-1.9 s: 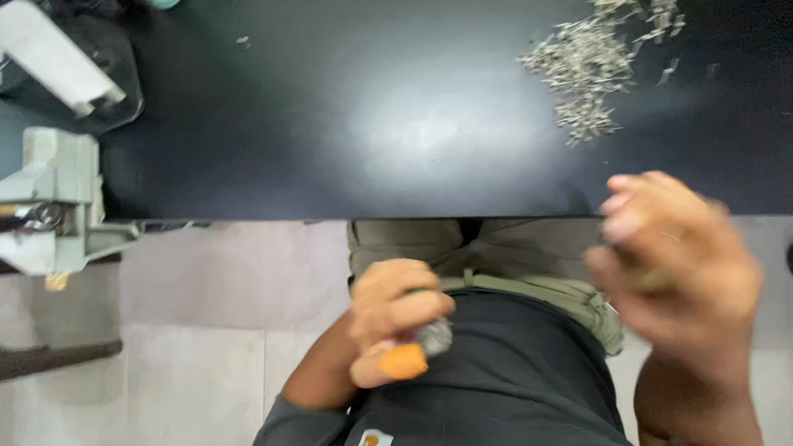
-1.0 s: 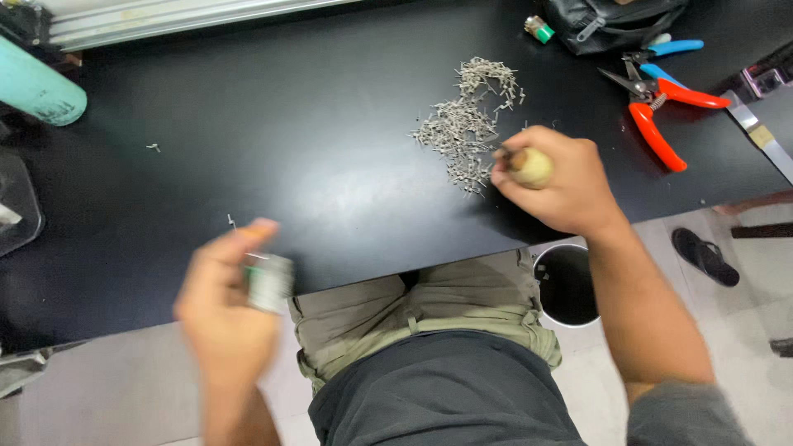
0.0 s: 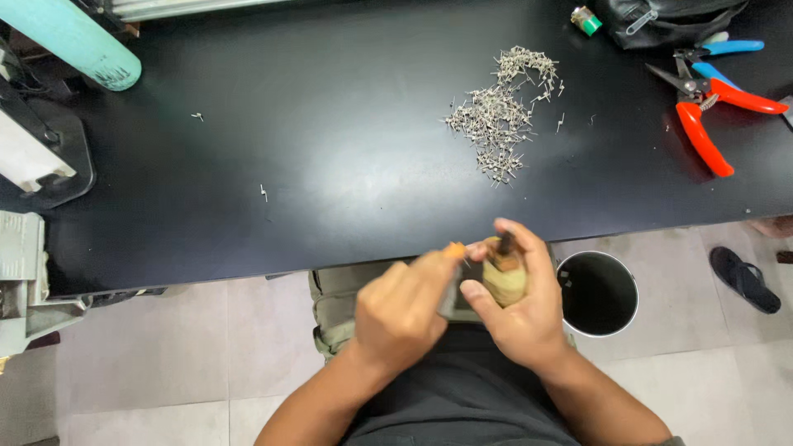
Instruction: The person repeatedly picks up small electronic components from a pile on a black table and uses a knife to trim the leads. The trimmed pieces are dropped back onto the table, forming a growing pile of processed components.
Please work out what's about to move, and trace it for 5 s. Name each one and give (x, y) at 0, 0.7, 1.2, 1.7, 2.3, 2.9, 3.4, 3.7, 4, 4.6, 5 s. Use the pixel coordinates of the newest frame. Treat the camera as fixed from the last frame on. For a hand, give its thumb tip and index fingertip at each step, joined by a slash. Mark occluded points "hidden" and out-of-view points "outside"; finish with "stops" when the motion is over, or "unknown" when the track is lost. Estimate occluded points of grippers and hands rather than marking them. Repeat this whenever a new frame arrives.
knife with cream wrapped handle: (504, 266) (476, 303) (475, 300) (467, 295) (467, 303) (471, 302) (465, 307) (465, 316) (464, 312) (624, 179) (578, 100)
green-handled pin holder tool: hidden (402, 284) (397, 282) (393, 279) (392, 277) (392, 275) (397, 282) (392, 280) (396, 283) (276, 241) (242, 227)
small metal component with leads: (466, 260) (434, 258) (439, 251) (430, 254) (427, 255) (426, 252) (433, 263) (428, 262) (431, 267) (311, 213) (268, 189)
small metal component with leads: (560, 123) (560, 123) (560, 123) (560, 123) (560, 123) (560, 123) (560, 123) (560, 123) (560, 123) (560, 123) (539, 168)
left hand: (427, 279)/(456, 250) (427, 280)/(436, 252) (413, 272)/(433, 247) (421, 267)/(429, 252) (405, 269)/(421, 255) (420, 276)/(428, 253) (422, 281)/(436, 265) (420, 281)/(430, 263) (424, 283)/(436, 273) (299, 231)/(307, 212) (265, 218)/(255, 181)
right hand: (473, 283)/(499, 234) (462, 315)/(458, 269) (462, 312)/(457, 267) (450, 303)/(447, 262) (454, 313)/(448, 267) (457, 318)/(452, 273) (453, 323)/(450, 276) (453, 332)/(448, 287) (452, 329)/(450, 282) (577, 197)/(609, 145) (568, 123)/(572, 105)

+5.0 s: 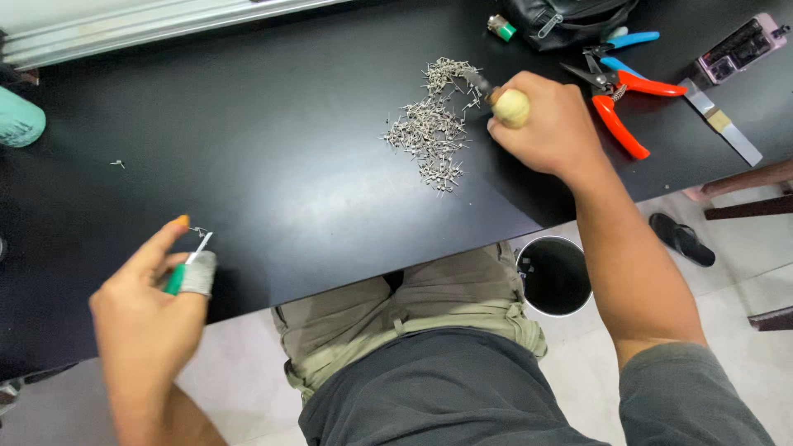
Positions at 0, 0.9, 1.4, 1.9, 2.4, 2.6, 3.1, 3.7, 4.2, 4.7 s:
knife with cream wrapped handle: (503, 102) (484, 271) (436, 309) stops
green-handled pin holder tool: (178, 275) (408, 316) (355, 305) (356, 303) (350, 304) (348, 304) (355, 301) (353, 300) (350, 301) hidden
small metal component with leads: (473, 174) (441, 295) (385, 272) (388, 272) (384, 272) (385, 274) (386, 269) (390, 275) (382, 271) (389, 275)
left hand: (204, 262)/(187, 223) (421, 314)/(434, 290) (384, 291)/(385, 270) (379, 291)/(382, 265) (365, 290)/(377, 272) (378, 294)/(386, 277) (370, 297)/(382, 272) (375, 298)/(389, 275) (380, 294)/(377, 270) (348, 305)/(381, 288)
right hand: (498, 124)/(499, 107) (444, 294)/(458, 267) (421, 329)/(416, 282) (419, 324)/(409, 281) (415, 321)/(406, 281) (419, 322)/(407, 281) (417, 325)/(409, 282) stops

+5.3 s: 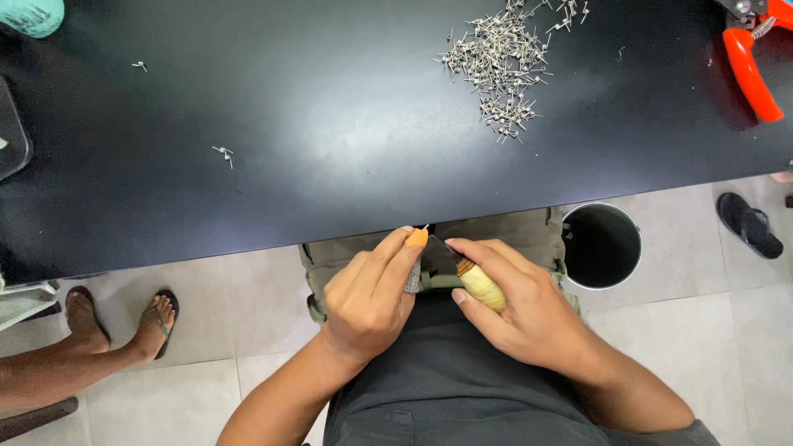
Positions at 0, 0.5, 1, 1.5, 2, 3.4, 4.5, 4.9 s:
knife with cream wrapped handle: (470, 273) (467, 273) (462, 284) (459, 286) (505, 319) (510, 314) (495, 322) (511, 309)
small metal component with leads: (425, 228) (415, 232) (413, 240) (412, 247) (415, 367) (417, 356) (420, 347) (422, 349)
left hand: (376, 262)/(417, 238) (370, 269)/(408, 244) (412, 256)/(409, 242) (407, 258)/(407, 249) (396, 347)/(387, 375) (399, 349)/(394, 364) (400, 341)/(395, 353) (402, 348)/(401, 354)
right hand: (459, 292)/(448, 243) (456, 295)/(444, 245) (453, 300)/(439, 253) (465, 294)/(446, 252) (483, 326)/(452, 330) (482, 336)/(451, 322) (487, 339)/(457, 318) (486, 338)/(457, 317)

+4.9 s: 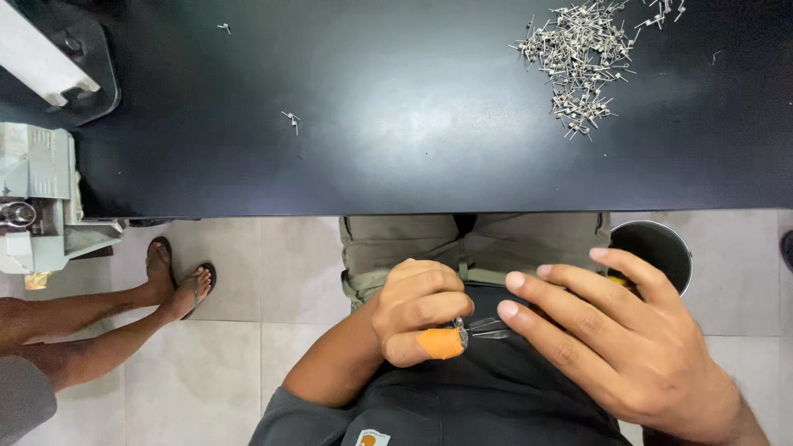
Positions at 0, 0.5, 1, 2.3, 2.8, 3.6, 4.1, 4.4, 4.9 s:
knife with cream wrapped handle: (570, 304) (576, 301) (558, 312) (571, 300) (552, 314) (565, 311) (642, 250) (779, 77) (660, 69)
green-handled pin holder tool: hidden hidden hidden hidden hidden (443, 339) (321, 205) (275, 155) (276, 189)
small metal component with leads: (470, 331) (470, 324) (472, 330) (468, 327) (471, 329) (462, 346) hidden hidden hidden
left hand: (450, 327)/(447, 333) (449, 323)/(444, 329) (453, 325)/(448, 333) (453, 324)/(448, 333) (453, 325)/(449, 334) (444, 345)/(439, 350) (420, 308)/(420, 279) (296, 130)/(274, 109) (309, 179)/(287, 144)
right hand: (539, 329)/(510, 304) (544, 324)/(517, 300) (543, 328)/(514, 306) (544, 326)/(513, 300) (541, 329)/(512, 306) (532, 344)/(501, 318) (598, 241)/(606, 220) (701, 114)/(779, 37) (628, 89)/(639, 54)

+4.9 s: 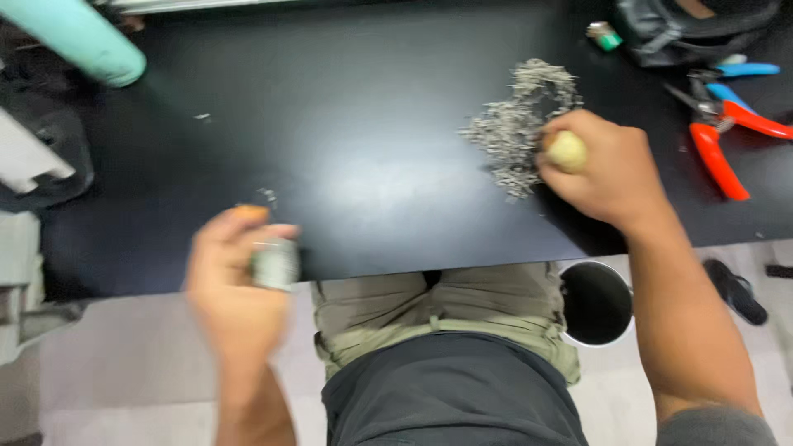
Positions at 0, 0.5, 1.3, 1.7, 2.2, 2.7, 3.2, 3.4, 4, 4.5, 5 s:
knife with cream wrapped handle: (565, 149) (567, 272) (501, 320) (491, 317) (490, 315) (492, 320) (491, 316) (489, 317) (490, 319) (487, 322) (486, 324)
green-handled pin holder tool: (255, 263) (324, 276) (423, 296) stops
small metal component with leads: hidden (503, 293) (457, 271) (457, 269) (459, 261) (456, 273) (456, 270) (454, 268) (458, 273) stops
left hand: (286, 251)/(266, 222) (469, 312)/(490, 296) (451, 293)/(460, 266) (446, 291)/(458, 264) (407, 293)/(450, 260) (425, 292)/(452, 277) (442, 287)/(452, 272) (436, 285)/(452, 269) (442, 294)/(458, 275) (451, 287)/(459, 273) (443, 295)/(459, 277)
right hand: (545, 163)/(548, 138) (517, 295)/(534, 265) (481, 334)/(485, 279) (475, 329)/(474, 283) (476, 330)/(474, 281) (479, 332)/(474, 286) (475, 326)/(474, 281) (475, 329)/(475, 283) (474, 334)/(473, 284) (473, 333)/(474, 288) (472, 339)/(473, 290)

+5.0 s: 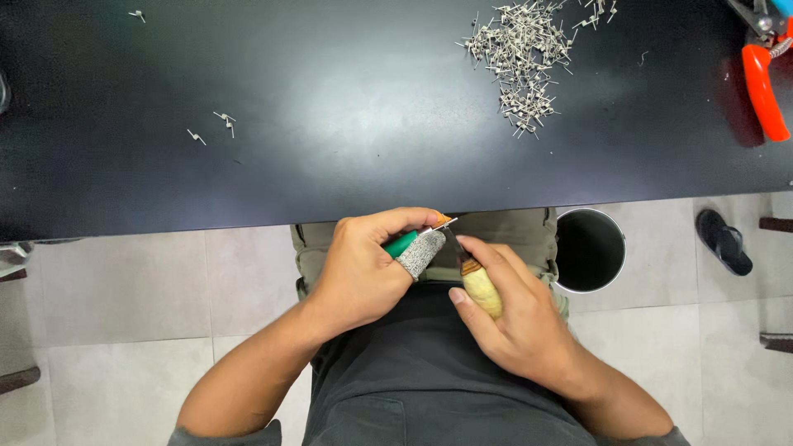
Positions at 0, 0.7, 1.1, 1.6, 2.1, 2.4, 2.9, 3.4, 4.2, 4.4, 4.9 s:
knife with cream wrapped handle: (475, 276) (659, 140) (563, 101) (621, 158) (562, 224) (519, 231) (486, 261) (483, 259) stops
green-handled pin holder tool: (401, 244) (262, 193) (205, 168) (445, 234) (427, 235) (417, 235) (403, 236) (400, 237) (395, 239) (393, 240) (401, 238)
small metal component with leads: (446, 223) (315, 149) (239, 123) stops
small metal component with leads: hidden hidden hidden hidden (500, 229) (453, 198) (443, 206) (452, 195) (448, 204) (448, 211) (445, 213)
left hand: (427, 244)/(447, 224) (302, 184)/(316, 158) (231, 157)/(222, 108) (463, 216)/(481, 202) (457, 240)/(498, 227) (442, 216)/(455, 192) (438, 232)/(448, 202) (413, 218)/(443, 197) (418, 218)/(439, 206) (438, 229)/(447, 219) (428, 237)/(445, 215)
right hand: (458, 292)/(462, 239) (582, 165)/(651, 92) (559, 122)/(561, 95) (545, 178)/(577, 141) (500, 231)/(526, 210) (490, 259)/(515, 185) (467, 275)/(468, 223) (467, 273)/(469, 222) (465, 271)/(466, 222) (466, 274)/(463, 224) (462, 278)/(459, 225)

